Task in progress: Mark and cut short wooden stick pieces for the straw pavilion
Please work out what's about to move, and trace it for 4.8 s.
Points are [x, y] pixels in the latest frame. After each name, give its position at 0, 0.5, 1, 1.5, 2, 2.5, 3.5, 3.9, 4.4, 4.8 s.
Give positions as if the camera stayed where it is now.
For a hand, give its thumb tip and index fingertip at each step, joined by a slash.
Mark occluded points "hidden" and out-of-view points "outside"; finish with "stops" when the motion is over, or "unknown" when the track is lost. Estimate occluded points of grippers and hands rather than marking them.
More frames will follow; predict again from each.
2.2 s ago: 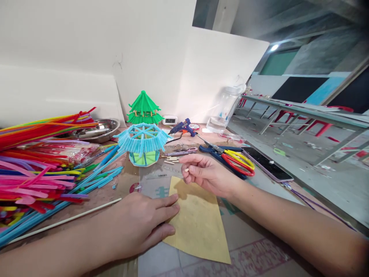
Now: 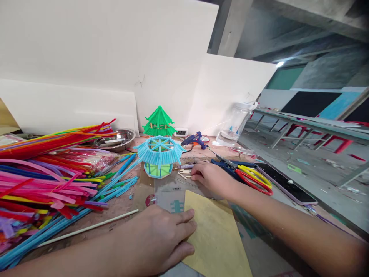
short wooden stick: [189, 176] [196, 179] [199, 182] [190, 196] [189, 198] [195, 187] [192, 197] [192, 198] [189, 206] [191, 191]
right hand: [194, 176]/[193, 178] [193, 181]/[195, 182] [197, 181]/[199, 184] [192, 196]/[189, 200] [190, 201]/[188, 206] [194, 182]/[192, 192] [193, 197]/[194, 203] stops

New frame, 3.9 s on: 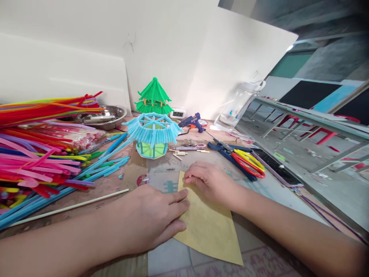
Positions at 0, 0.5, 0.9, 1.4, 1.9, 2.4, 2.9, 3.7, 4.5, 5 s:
short wooden stick: [186, 178] [183, 187] [186, 172] [183, 184] [191, 174] [191, 173] [186, 177] [188, 177] [188, 172] [188, 173]
right hand: [188, 175]/[188, 182] [185, 177]/[185, 184] [186, 176]/[186, 182] [184, 179]/[186, 186] [194, 173]/[194, 170] [192, 167]/[195, 168] [183, 178]/[183, 180] [188, 177]/[190, 181] stops

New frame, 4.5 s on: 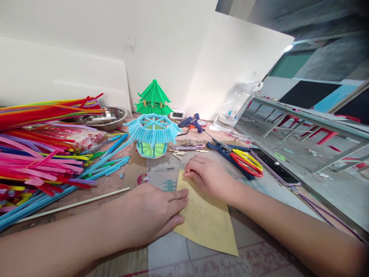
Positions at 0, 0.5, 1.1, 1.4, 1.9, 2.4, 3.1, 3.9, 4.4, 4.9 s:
short wooden stick: [187, 172] [187, 173] [186, 182] [189, 172] [189, 179] [196, 173] [194, 167] [190, 176] [196, 175] [192, 179]
right hand: [186, 176]/[188, 183] [187, 176]/[189, 182] [187, 178]/[189, 184] [189, 176]/[191, 181] [190, 179]/[191, 184] [201, 169]/[200, 167] [196, 170]/[189, 166] [189, 169]/[196, 171] [200, 178]/[193, 180] [193, 181]/[188, 180]

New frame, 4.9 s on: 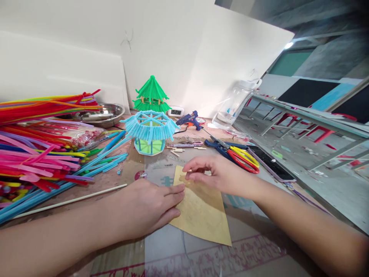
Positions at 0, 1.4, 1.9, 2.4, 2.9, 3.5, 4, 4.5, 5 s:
short wooden stick: [189, 174] [188, 170] [189, 168] [194, 161] [206, 145] [190, 170] [187, 172] [181, 182] [182, 183]
right hand: [190, 177]/[185, 175] [189, 174]/[189, 181] [189, 169]/[190, 174] [196, 163]/[184, 160] [207, 144]/[208, 146] [195, 170]/[188, 174] [190, 170]/[187, 175] [184, 175]/[182, 184] [189, 174]/[184, 182]

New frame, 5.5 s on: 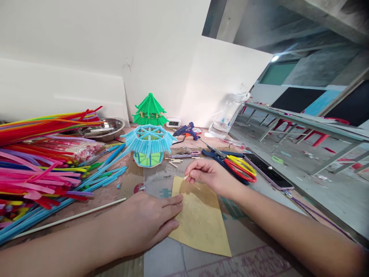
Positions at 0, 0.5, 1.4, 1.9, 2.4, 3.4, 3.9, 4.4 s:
yellow sandpaper sheet: [197, 217] [198, 216] [198, 217] [198, 217] [198, 216] [188, 230] [185, 229] [182, 231]
short wooden stick: [187, 176] [200, 160] hidden hidden hidden [199, 161] stops
short wooden stick: hidden hidden [172, 160] [176, 160] [191, 172] [190, 175] [186, 185] [181, 193]
left hand: [176, 223]/[184, 207] [175, 223]/[184, 208] [176, 222]/[184, 208] [176, 223]/[184, 210] [176, 223]/[182, 209] [172, 211]/[171, 192] [172, 214]/[177, 211] [173, 220]/[173, 213]
right hand: [187, 173]/[186, 177] [199, 159]/[201, 160] [176, 162]/[178, 166] [182, 168]/[179, 167] [194, 164]/[190, 169] [188, 172]/[189, 176] [185, 182]/[186, 188] [179, 193]/[182, 198]

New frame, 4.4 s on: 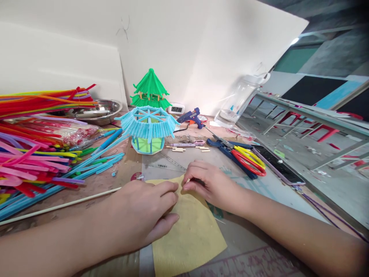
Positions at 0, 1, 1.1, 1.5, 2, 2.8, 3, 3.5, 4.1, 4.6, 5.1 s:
short wooden stick: [184, 185] [184, 176] [179, 197] [187, 174] [192, 167] [192, 180] [188, 180] [187, 177] [186, 189] [189, 190] [189, 175]
right hand: [182, 185]/[185, 190] [183, 180]/[185, 187] [182, 186]/[183, 192] [185, 181]/[186, 188] [195, 170]/[197, 167] [192, 171]/[194, 175] [184, 179]/[188, 181] [184, 180]/[189, 187] [185, 183]/[189, 189] [186, 187]/[190, 193] [187, 175]/[191, 181]

